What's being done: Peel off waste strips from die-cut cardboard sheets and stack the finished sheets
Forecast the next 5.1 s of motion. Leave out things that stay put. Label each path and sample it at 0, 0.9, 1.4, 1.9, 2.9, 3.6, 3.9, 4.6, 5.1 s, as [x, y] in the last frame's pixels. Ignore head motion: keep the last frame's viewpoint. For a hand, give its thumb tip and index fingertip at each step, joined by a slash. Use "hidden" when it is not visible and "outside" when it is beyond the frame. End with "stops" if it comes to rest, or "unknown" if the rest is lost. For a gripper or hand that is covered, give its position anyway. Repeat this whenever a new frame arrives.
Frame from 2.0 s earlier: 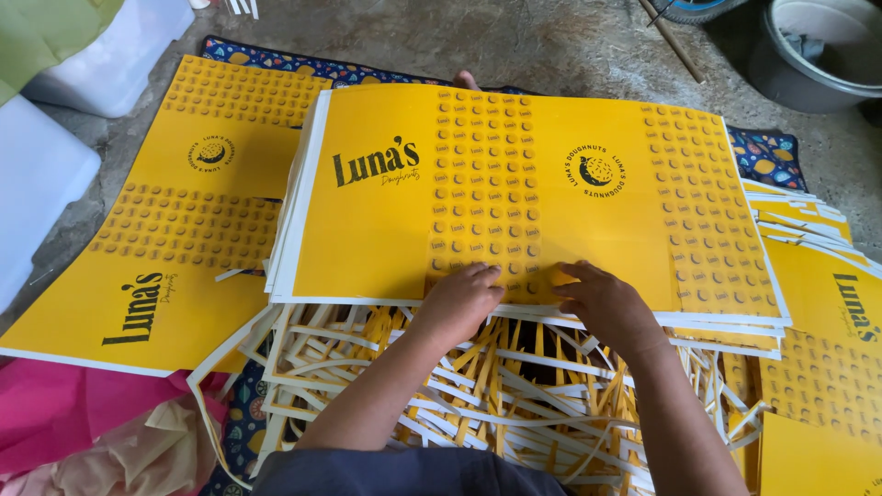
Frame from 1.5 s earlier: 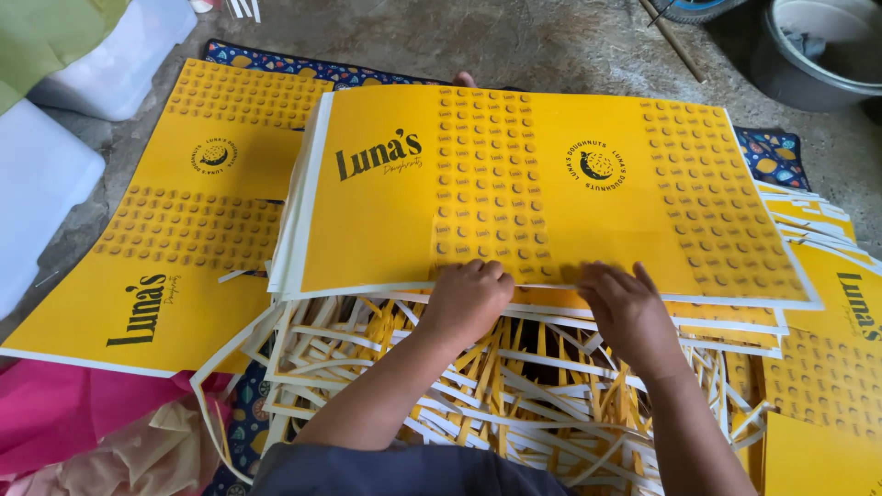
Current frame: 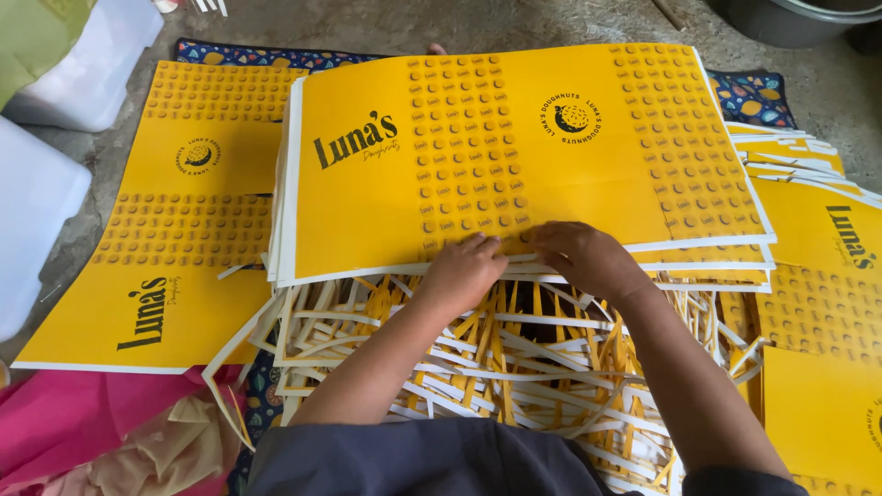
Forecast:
yellow printed cardboard sheet: [515, 154] [519, 128] [578, 124] [599, 192] [596, 198] [615, 206] [617, 207] [624, 206] [607, 198]
white cardboard waste strip: [292, 182] [301, 174] [352, 172] [468, 302] [464, 293] [443, 266] [441, 265] [419, 284] [377, 271]
left hand: [484, 267]/[499, 265] [466, 216]/[472, 192] [433, 229]/[440, 219] [526, 307]/[517, 268] [424, 238]/[429, 245] [441, 275]/[422, 262] [449, 281]/[428, 261] [421, 292]/[411, 270] [344, 274]/[332, 261]
right hand: [536, 258]/[532, 248] [579, 192]/[579, 193] [688, 183]/[681, 188] [576, 216]/[574, 195] [556, 214]/[558, 185] [556, 194]/[566, 172] [554, 192]/[564, 171] [557, 192]/[568, 170] [528, 251]/[505, 241]

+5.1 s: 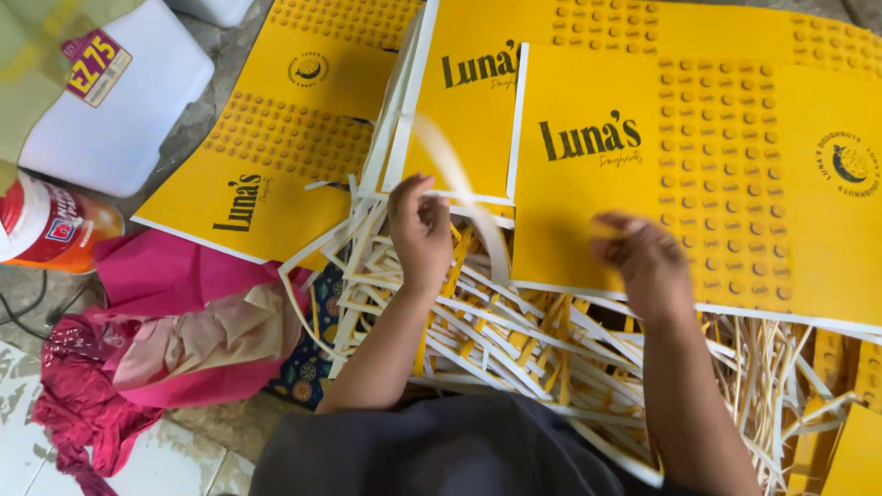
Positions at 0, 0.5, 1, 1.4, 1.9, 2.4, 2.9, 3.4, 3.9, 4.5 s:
yellow printed cardboard sheet: [744, 182] [753, 188] [751, 223] [762, 242] [711, 263] [700, 272] [699, 256] [693, 271] [680, 256] [695, 254]
white cardboard waste strip: [471, 204] [611, 297] [599, 317] [577, 334] [631, 375] [621, 390] [663, 401] [657, 423] [698, 434] [748, 444]
left hand: [438, 200]/[432, 183] [588, 194]/[588, 153] [572, 212]/[576, 175] [568, 214]/[576, 176] [516, 200]/[517, 169] [672, 245]/[678, 188] [668, 234]/[673, 179] [645, 236]/[657, 188] [625, 224]/[641, 174] [819, 305]/[839, 255]
right hand: [632, 221]/[606, 206] [575, 270]/[548, 292] [560, 288]/[538, 311] [541, 314]/[525, 332] [636, 362]/[603, 368] [597, 369]/[579, 381] [669, 395]/[632, 403] [658, 412]/[618, 434] [745, 464]/[700, 430] [784, 462]/[761, 445]

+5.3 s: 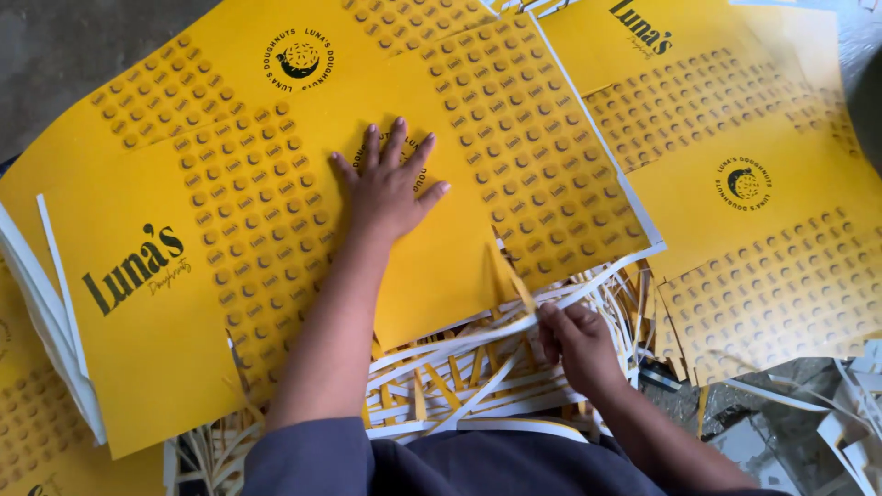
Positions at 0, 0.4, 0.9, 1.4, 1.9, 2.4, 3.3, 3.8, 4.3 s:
yellow printed cardboard sheet: [331, 234] [318, 243] [314, 234] [308, 250] [303, 259] [299, 258] [304, 261] stops
white cardboard waste strip: [544, 311] [595, 308] [604, 349] [591, 317] [576, 260] [569, 233] [573, 218] [591, 220] [574, 215]
left hand: [442, 183]/[430, 139] [424, 211]/[419, 165] [417, 206]/[407, 163] [415, 227]/[406, 184] [415, 237]/[406, 191] [414, 240]/[406, 195] stops
right hand: [542, 307]/[551, 334] [623, 288]/[608, 306] [611, 333]/[606, 355] [587, 309]/[598, 332] [572, 241]/[570, 238] [560, 222]/[568, 222] [570, 211]/[569, 228] [589, 187]/[590, 181] [563, 104]/[560, 110]

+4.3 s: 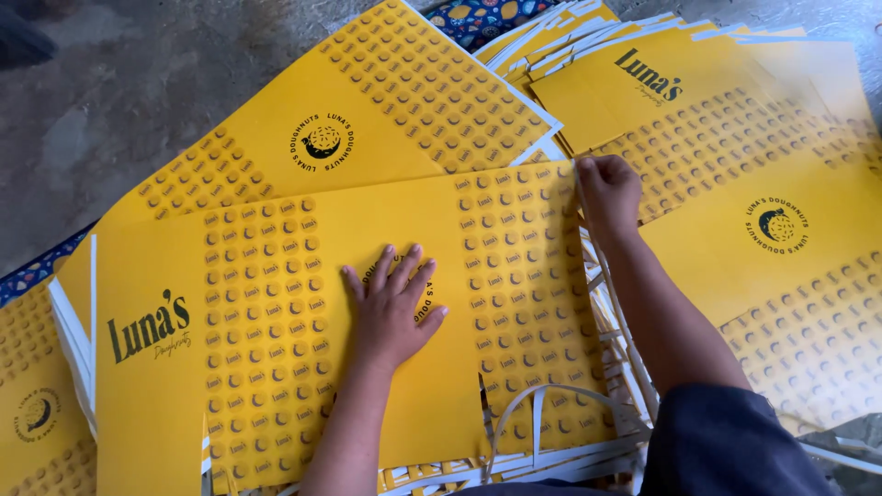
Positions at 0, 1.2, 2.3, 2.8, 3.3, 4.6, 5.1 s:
yellow printed cardboard sheet: [338, 331] [341, 323] [775, 208] [684, 218] stops
yellow printed cardboard sheet: [262, 168] [262, 168] [262, 168] [287, 218] [275, 219] [346, 246] [329, 259]
white cardboard waste strip: hidden hidden hidden [53, 420] [64, 434] [284, 428] [264, 454]
left hand: [440, 310]/[432, 265] [538, 391]/[546, 356] [497, 358]/[498, 314] [263, 395]/[221, 366] [249, 422]/[218, 402] [150, 475]/[153, 459] [210, 441]/[230, 436]
right hand: [583, 161]/[581, 167] [606, 306]/[604, 320] [840, 405]/outside [726, 307]/[788, 301] unknown

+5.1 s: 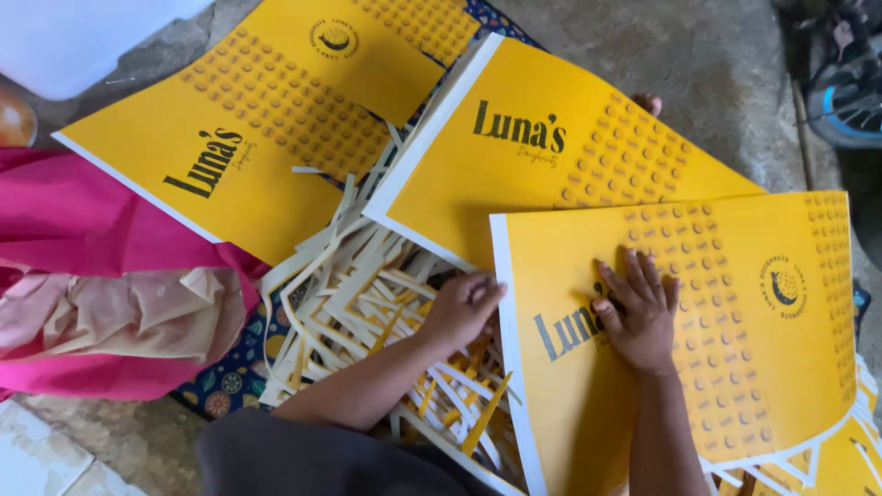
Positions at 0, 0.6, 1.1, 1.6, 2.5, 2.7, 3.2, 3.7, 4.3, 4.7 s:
yellow printed cardboard sheet: [710, 338] [714, 355] [717, 344] [714, 343] [742, 333] [747, 340] [742, 343] [733, 361] [744, 366] [715, 371]
white cardboard waste strip: [511, 351] [507, 348] [495, 318] [489, 311] [471, 299] [483, 302] [485, 306] [594, 408] [628, 434] [634, 467]
left hand: [501, 294]/[499, 303] [489, 289]/[487, 305] [502, 317]/[500, 327] [497, 321]/[491, 332] [486, 324]/[475, 349] [500, 333]/[498, 333] [492, 345]/[473, 330] [577, 293]/[595, 264] [574, 280]/[589, 250] [542, 281]/[561, 252]
right hand: [594, 304]/[601, 268] [597, 291]/[609, 260] [609, 260]/[618, 237] [658, 295]/[661, 273] [687, 305]/[695, 285] [691, 302]/[700, 279] [654, 387]/[617, 374] [578, 386]/[551, 392] [623, 424]/[597, 424] [643, 452]/[618, 460]

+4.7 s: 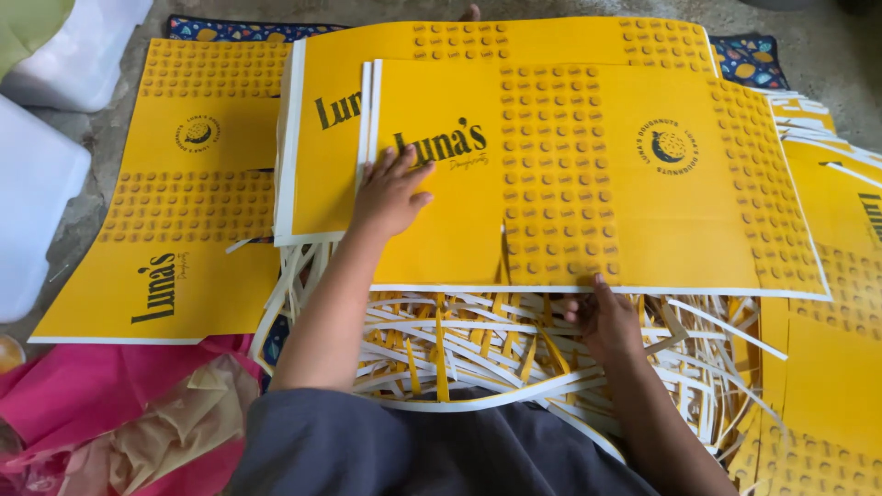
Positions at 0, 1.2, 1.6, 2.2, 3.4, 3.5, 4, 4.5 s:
yellow printed cardboard sheet: [599, 174] [555, 188] [528, 183] [525, 183] [523, 201] [528, 199] [533, 196] [546, 194]
white cardboard waste strip: [599, 289] [577, 330] [618, 315] [658, 345] [711, 368] [706, 376] [725, 304] [752, 256]
left hand: [430, 196]/[433, 165] [552, 210]/[545, 169] [520, 209]/[514, 167] [504, 202]/[497, 167] [512, 203]/[491, 164] [510, 203]/[493, 164] [510, 206]/[493, 166] [514, 210]/[500, 171]
right hand: [599, 273]/[586, 292] [563, 321]/[550, 339] [653, 322]/[631, 322] [664, 341]/[661, 348] [733, 360]/[719, 370] [728, 362]/[709, 369] [722, 304]/[711, 306] [748, 251]/[734, 259]

